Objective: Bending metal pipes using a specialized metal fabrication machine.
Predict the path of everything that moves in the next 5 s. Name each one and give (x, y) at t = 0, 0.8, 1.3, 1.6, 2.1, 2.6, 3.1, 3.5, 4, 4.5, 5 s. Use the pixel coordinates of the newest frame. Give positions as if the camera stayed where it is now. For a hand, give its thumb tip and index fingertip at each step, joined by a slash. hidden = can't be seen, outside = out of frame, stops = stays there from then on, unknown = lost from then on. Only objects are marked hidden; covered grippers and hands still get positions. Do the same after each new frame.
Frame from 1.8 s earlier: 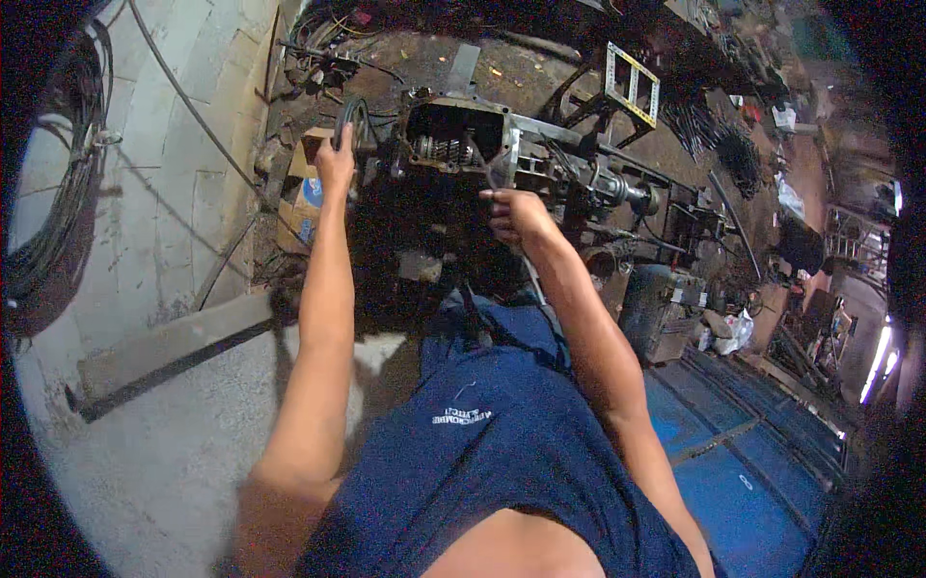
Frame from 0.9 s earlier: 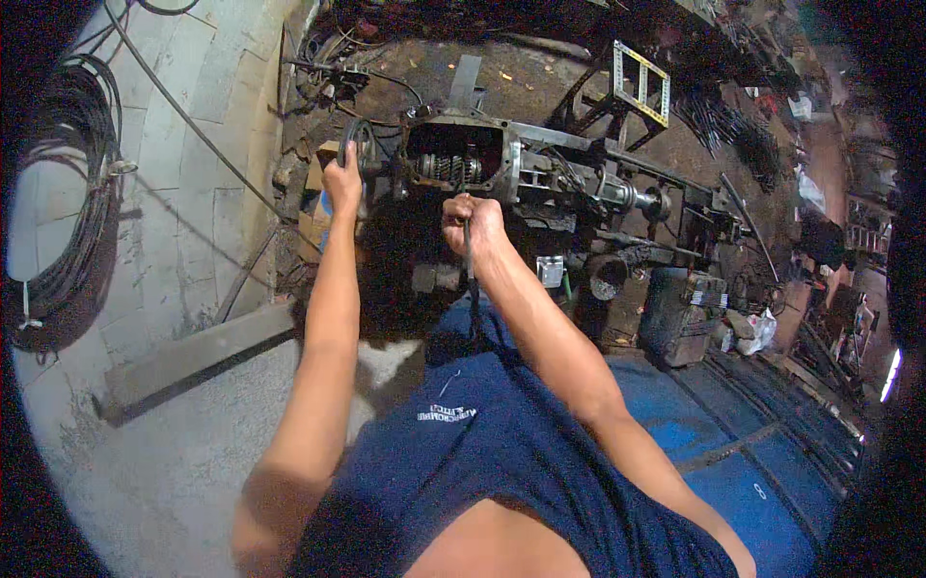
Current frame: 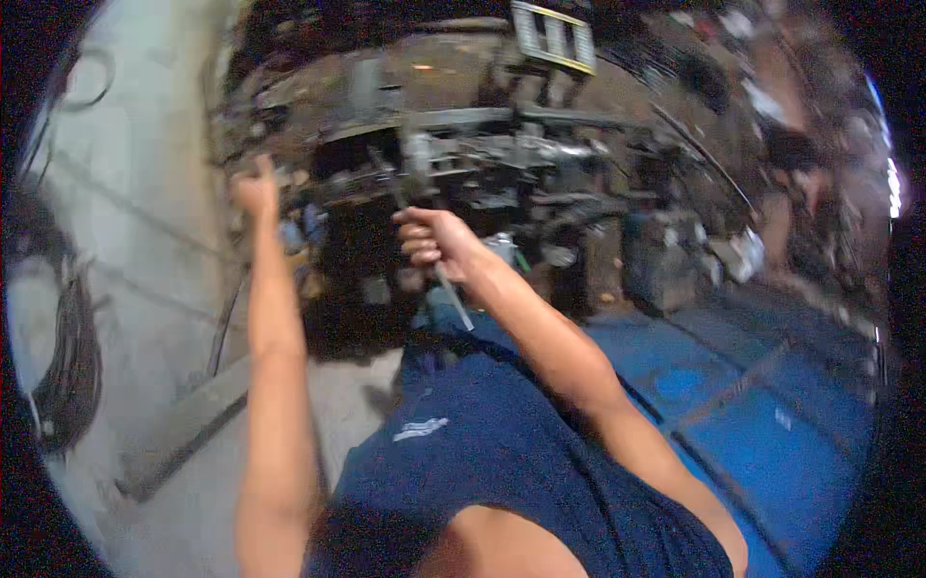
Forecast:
thin metal rod: (424, 243) (639, 231) hidden hidden hidden hidden hidden hidden hidden hidden hidden
green-handled lever: hidden (523, 261) (523, 261) (519, 262) (575, 242) hidden hidden hidden (539, 259) stops
long steel pipe: (706, 155) (706, 155) (706, 155) (706, 155) (706, 155) (706, 155) (681, 145) (681, 144) (662, 136) (652, 134) (649, 137)
sliding vise carriage: hidden (671, 165) (671, 165) (671, 165) (671, 165) (665, 160) (656, 162) (655, 160) (654, 155) (650, 155) (645, 158)
left hand: (262, 158)/(242, 176) (527, 250)/(519, 242) (502, 289)/(494, 292) (506, 276)/(497, 273) (546, 260)/(556, 266) (549, 133)/(538, 132) (552, 116)/(539, 113) (552, 116)/(539, 110) (547, 120)/(528, 112) (548, 122)/(522, 116) (550, 121)/(529, 120)
right hand: (408, 216)/(418, 228) (640, 245)/(638, 245) (627, 202)/(627, 204) (636, 206)/(637, 206) (694, 159)/(689, 155) (665, 139)/(660, 138) (653, 134)/(644, 136) stops

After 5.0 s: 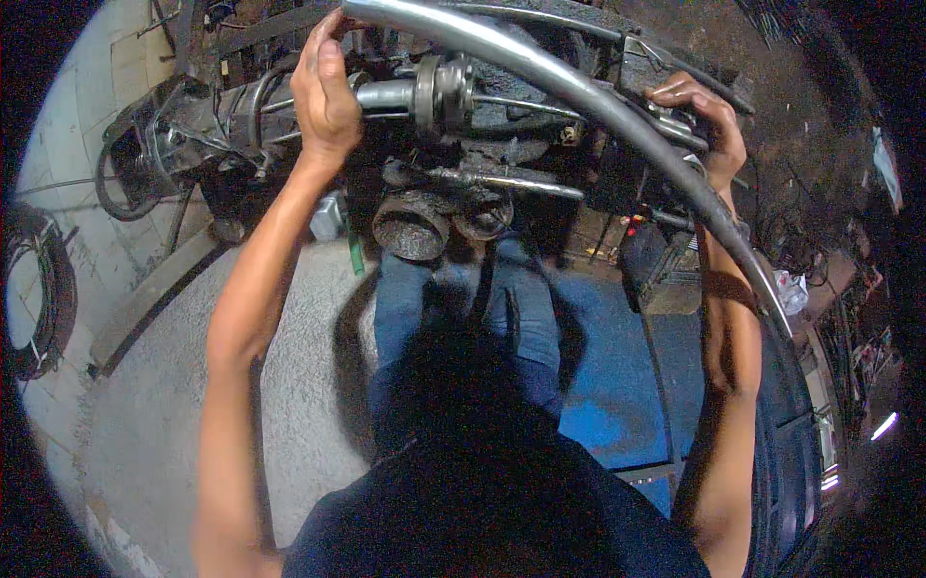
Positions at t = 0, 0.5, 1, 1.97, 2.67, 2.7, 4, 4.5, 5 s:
long steel pipe: (613, 111) (611, 106) (638, 111) (642, 109) (615, 110) (617, 111) (623, 113) (637, 116) (654, 126)
left hand: (324, 43)/(339, 30) (317, 47)/(318, 29) (327, 39)/(328, 19) (338, 32)/(338, 9) (323, 40)/(334, 16) (325, 39)/(335, 16) (329, 36)/(329, 12) (336, 34)/(334, 10) (344, 26)/(339, 0)
right hand: (709, 103)/(664, 97) (710, 110)/(673, 94) (709, 93)/(670, 95) (698, 86)/(655, 85) (715, 108)/(668, 103) (714, 107)/(668, 103) (704, 95)/(664, 97) (711, 102)/(667, 99) (710, 85)/(668, 90)

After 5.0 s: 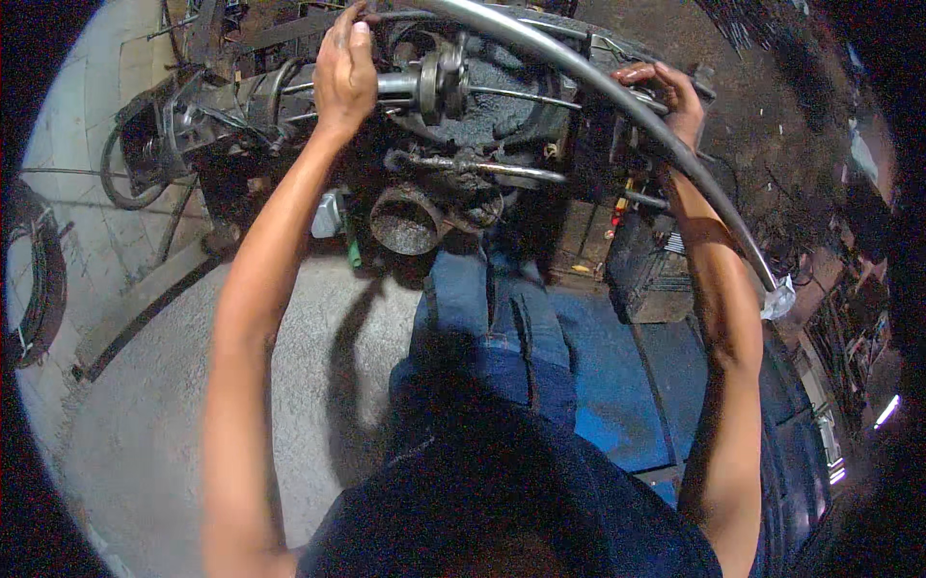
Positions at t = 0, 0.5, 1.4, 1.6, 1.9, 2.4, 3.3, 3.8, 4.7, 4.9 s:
green-handled lever: (353, 250) (353, 250) (353, 250) (353, 250) (347, 220) (354, 217) (353, 224) stops
yellow-handled brush: (621, 205) (621, 205) (624, 210) (621, 177) (629, 162) (540, 234) (519, 222) (626, 232) (478, 145) (491, 198)
long steel pipe: (616, 94) (622, 96) (660, 123) stops
sliding vise carriage: (605, 133) (608, 138) (607, 171) stops
left hand: (359, 25)/(351, 7) (361, 22)/(362, 3) (337, 160)/(313, 144) (340, 228)/(321, 229) (350, 215)/(348, 225) (371, 215)/(356, 205) (366, 227)/(347, 214) (362, 230)/(343, 220) (367, 226)/(349, 215) (369, 228)/(349, 217)
right hand: (665, 67)/(631, 76) (661, 66)/(634, 62) (608, 225)/(619, 220) (599, 201)/(620, 196) (607, 184)/(618, 184) (544, 256)/(548, 243) (524, 250)/(529, 223) (613, 250)/(612, 247) (479, 182)/(489, 164) (497, 225)/(505, 207)

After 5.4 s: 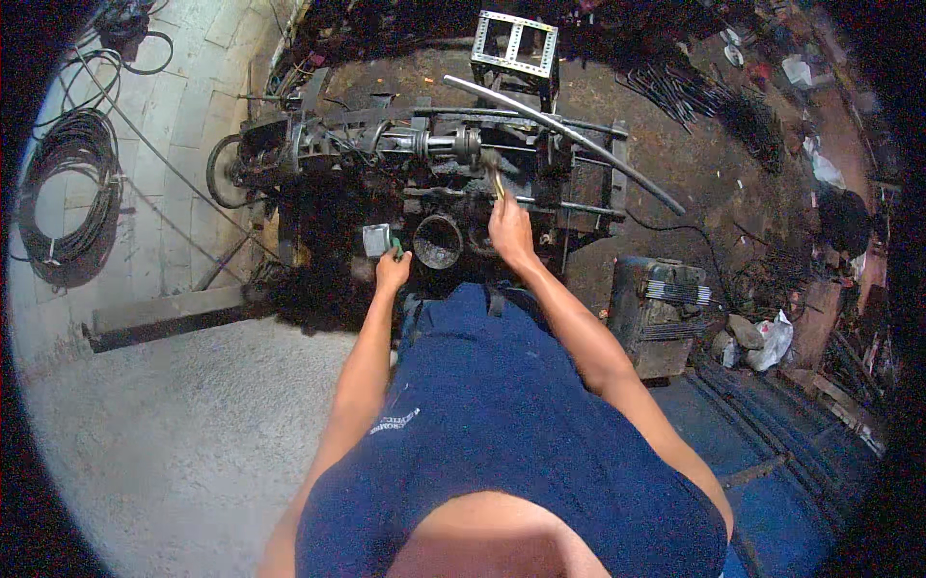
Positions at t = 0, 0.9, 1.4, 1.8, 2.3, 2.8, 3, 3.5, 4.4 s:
yellow-handled brush: (496, 178) (499, 217) (509, 211) (512, 215) (503, 191) (499, 203) (510, 204) stops
right hand: (498, 202)/(502, 196) (508, 230)/(509, 223) (514, 226)/(518, 220) (518, 229)/(522, 224) (509, 211)/(511, 206) (502, 215)/(507, 215) (513, 222)/(518, 219) stops

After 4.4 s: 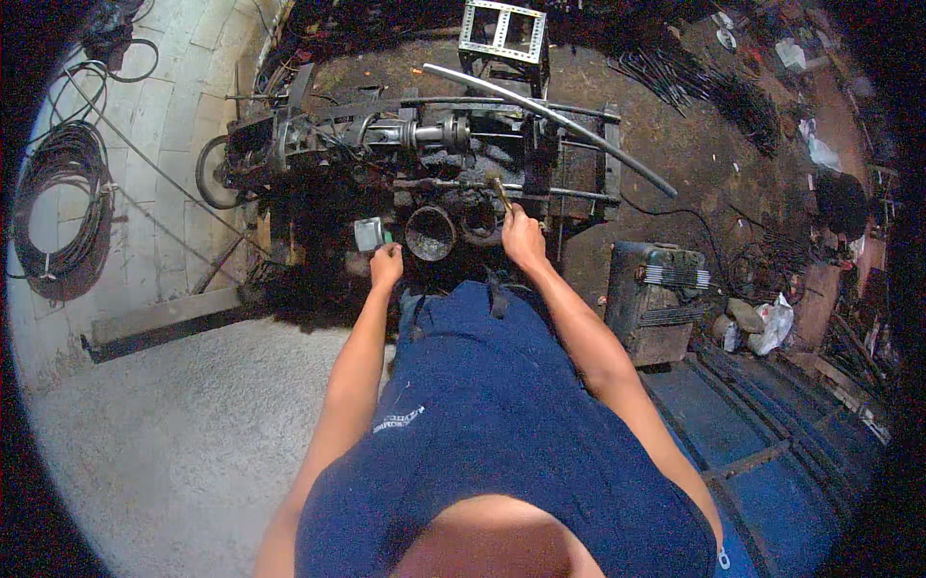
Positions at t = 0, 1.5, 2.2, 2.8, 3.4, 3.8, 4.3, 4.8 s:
yellow-handled brush: (502, 194) (483, 149) (490, 195) (491, 194) (494, 195) (492, 195) (492, 193) (482, 148)
right hand: (509, 215)/(514, 207) (485, 167)/(490, 168) (500, 212)/(505, 213) (501, 213)/(505, 210) (500, 212)/(505, 212) (499, 213)/(504, 214) (499, 213)/(505, 213) (481, 167)/(488, 166)

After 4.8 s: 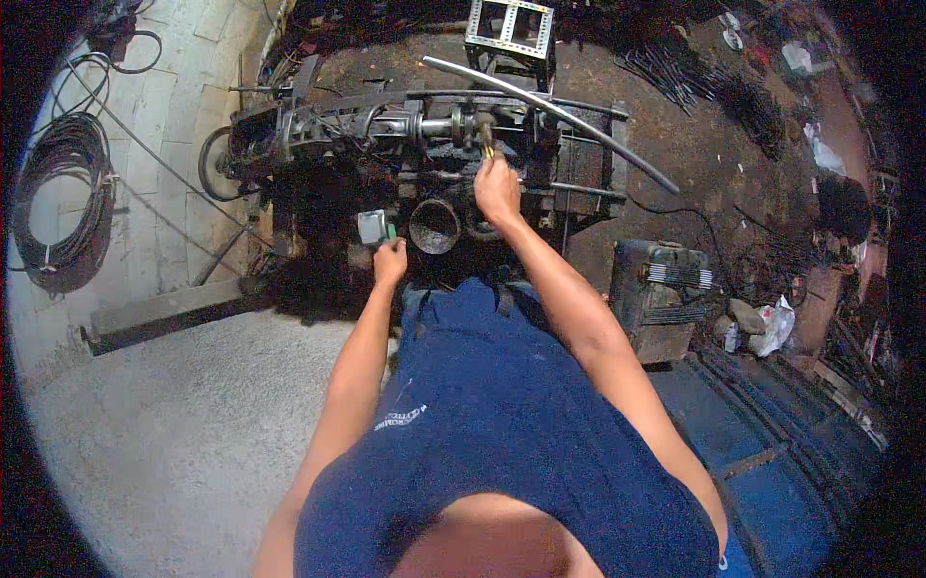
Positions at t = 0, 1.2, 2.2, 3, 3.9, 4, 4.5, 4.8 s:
yellow-handled brush: (488, 142) (500, 194) (499, 194) (491, 170) (498, 195) stops
right hand: (487, 161)/(494, 160) (502, 211)/(507, 208) (503, 211)/(508, 208) (496, 188)/(498, 190) (504, 209)/(507, 209) stops

